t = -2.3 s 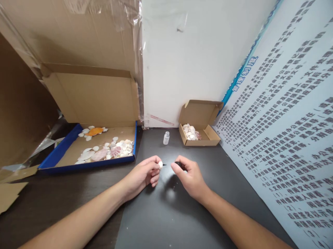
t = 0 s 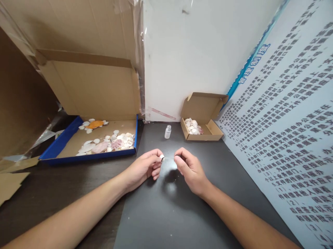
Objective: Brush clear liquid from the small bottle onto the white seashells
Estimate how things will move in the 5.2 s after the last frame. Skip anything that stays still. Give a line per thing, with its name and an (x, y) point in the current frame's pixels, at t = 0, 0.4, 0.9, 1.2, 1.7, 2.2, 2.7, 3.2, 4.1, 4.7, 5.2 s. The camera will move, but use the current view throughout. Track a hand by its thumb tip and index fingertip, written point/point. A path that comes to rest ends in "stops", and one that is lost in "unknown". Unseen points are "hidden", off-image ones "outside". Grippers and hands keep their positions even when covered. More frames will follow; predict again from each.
right hand: (174, 157)/(176, 164) (174, 157)/(177, 166) (173, 156)/(177, 163) (175, 155)/(178, 163) (174, 157)/(179, 164) (176, 155)/(176, 163) (168, 162)/(176, 166) (173, 158)/(175, 166) (168, 164)/(176, 165) stops

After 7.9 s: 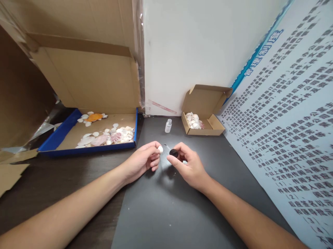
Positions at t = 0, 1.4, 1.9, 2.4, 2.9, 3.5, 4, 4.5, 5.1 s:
black bottle cap with brush: (173, 153) (174, 152) (175, 150) (176, 151) (176, 148) stops
right hand: (168, 157)/(173, 159) (169, 155)/(174, 160) (172, 153)/(175, 158) (173, 151)/(176, 160) (174, 148)/(176, 155) stops

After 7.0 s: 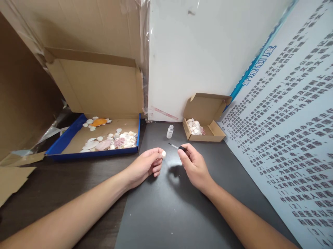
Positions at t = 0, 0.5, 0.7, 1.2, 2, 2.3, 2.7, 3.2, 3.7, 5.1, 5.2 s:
black bottle cap with brush: (182, 149) (179, 150) (178, 150) (179, 152) (179, 152) (180, 154) (178, 153) (179, 151) (178, 155) (178, 153) (179, 152)
right hand: (179, 149)/(178, 156) (181, 147)/(177, 158) (178, 149)/(177, 158) (177, 152)/(177, 161) (178, 152)/(177, 161) (179, 151)/(179, 162) (177, 151)/(177, 161) (176, 152)/(176, 159) (178, 153)/(178, 164) (176, 153)/(175, 160) (175, 153)/(175, 159)

